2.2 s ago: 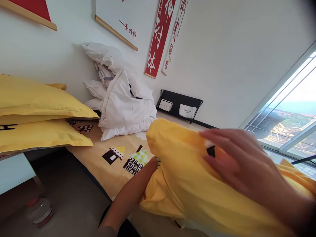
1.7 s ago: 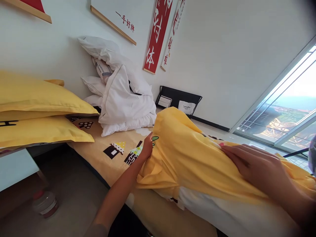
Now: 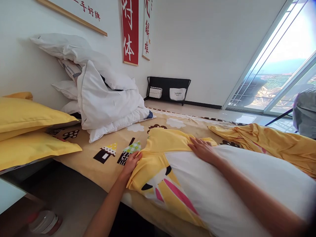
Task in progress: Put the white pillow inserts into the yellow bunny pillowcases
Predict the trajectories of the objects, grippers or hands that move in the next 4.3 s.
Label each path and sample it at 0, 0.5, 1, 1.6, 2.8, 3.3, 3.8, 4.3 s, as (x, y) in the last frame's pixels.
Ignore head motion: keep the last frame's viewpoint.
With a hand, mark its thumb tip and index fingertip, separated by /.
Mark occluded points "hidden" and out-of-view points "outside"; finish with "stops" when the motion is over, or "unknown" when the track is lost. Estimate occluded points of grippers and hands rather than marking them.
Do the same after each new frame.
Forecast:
yellow bunny pillowcase: (158, 161) (158, 164) (160, 168) (162, 157) (168, 157) (165, 165) (170, 179) (175, 171)
white pillow insert: (237, 188) (229, 179) (229, 179) (229, 179) (289, 198) (281, 199) (232, 179) (232, 179)
left hand: (144, 152)/(143, 155) (154, 145)/(149, 151) (151, 144)/(146, 150) (202, 193)/(198, 185) (225, 189)/(218, 190) (224, 201)/(205, 193) (183, 177)/(177, 173) (173, 151)/(172, 147)
right hand: (190, 140)/(191, 135) (180, 196)/(183, 193) unknown

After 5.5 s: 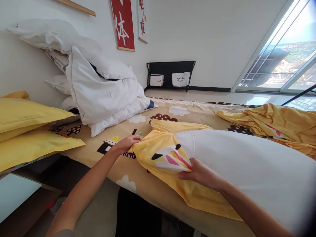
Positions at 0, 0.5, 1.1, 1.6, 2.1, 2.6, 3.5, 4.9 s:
left hand: (143, 143)/(141, 143) (135, 135)/(133, 138) (141, 146)/(140, 147) (138, 140)/(139, 146) (130, 141)/(131, 146) (141, 164)/(139, 166) (147, 176)/(149, 180) (150, 168)/(146, 165)
right hand: (178, 175)/(187, 170) (189, 181)/(194, 177) (190, 175)/(182, 165) (159, 181)/(160, 186) (162, 188)/(160, 192) (148, 172)/(152, 172) (155, 179)/(153, 176) (159, 173)/(158, 179)

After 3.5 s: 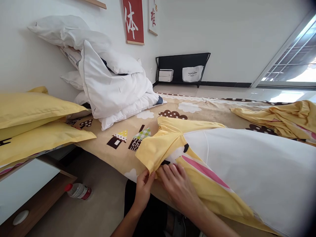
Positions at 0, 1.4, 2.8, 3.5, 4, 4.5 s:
left hand: (154, 172)/(156, 175) (158, 164)/(154, 160) (159, 173)/(159, 182) (136, 157)/(137, 171) (158, 154)/(158, 151) (156, 161)/(156, 157)
right hand: (163, 175)/(160, 171) (167, 170)/(165, 175) (167, 185)/(167, 184) (173, 179)/(169, 181) (179, 185)/(177, 192) (176, 177)/(172, 180)

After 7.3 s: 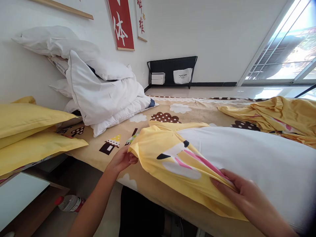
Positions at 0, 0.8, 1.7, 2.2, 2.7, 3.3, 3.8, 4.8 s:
yellow bunny pillowcase: (170, 155) (171, 146) (149, 159) (148, 153) (156, 136) (164, 98) (152, 115) (149, 129)
white pillow insert: (252, 161) (265, 157) (233, 164) (231, 175) (246, 185) (277, 160) (252, 153) (265, 172)
left hand: (135, 146)/(131, 152) (136, 125)/(140, 119) (130, 158)/(129, 156) (130, 170)/(127, 169) (196, 140)/(205, 124) (269, 91)/(268, 91) (217, 120)/(219, 117) (217, 171)/(204, 172)
right hand: (209, 180)/(209, 180) (206, 159)/(220, 173) unknown

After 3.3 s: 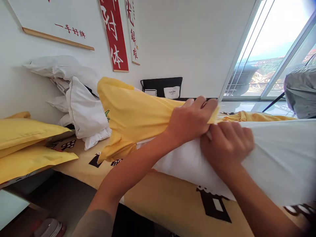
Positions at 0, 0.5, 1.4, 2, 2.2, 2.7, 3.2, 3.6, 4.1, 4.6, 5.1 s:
yellow bunny pillowcase: (143, 115) (137, 128) (131, 138) (146, 158) (147, 161) (147, 128) (141, 128) (135, 126) (137, 121) (139, 129) (138, 130)
white pillow insert: (230, 161) (214, 157) (215, 170) (220, 179) (220, 182) (210, 169) (211, 165) (210, 162) (207, 150) (206, 153) (208, 155)
left hand: (201, 113)/(203, 112) (181, 130)/(183, 129) (174, 166)/(168, 168) (134, 158)/(140, 152) (135, 165)/(141, 158) (141, 139)/(149, 133) (133, 154)/(143, 148) (147, 142)/(147, 139) (171, 123)/(172, 125) (171, 150)/(170, 155) (169, 143)/(167, 146)
right hand: (210, 128)/(208, 140) (192, 140)/(201, 134) (164, 133)/(163, 140) (161, 138)/(154, 137) (166, 141)/(161, 142) (171, 87)/(174, 97) (179, 89)/(188, 99) (175, 112)/(180, 115) (176, 101)/(176, 104) (183, 99)/(184, 102) (192, 111)/(193, 105)

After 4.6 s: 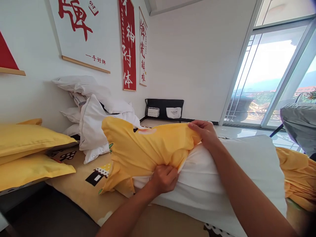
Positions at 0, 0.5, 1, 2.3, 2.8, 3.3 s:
yellow bunny pillowcase: (146, 148) (144, 149) (142, 142) (144, 144) (142, 148) (164, 133)
white pillow insert: (212, 181) (214, 184) (222, 184) (215, 179) (232, 184) (241, 73)
left hand: (176, 173)/(174, 180) (174, 166)/(172, 169) (187, 139)/(185, 142) (179, 150)/(177, 150) (187, 155)/(181, 166) (164, 127)/(159, 134)
right hand: (188, 125)/(188, 127) (196, 136)/(197, 131) (196, 163)/(195, 154) (184, 155)/(183, 153) (265, 188)/(287, 166) (255, 95)/(263, 75)

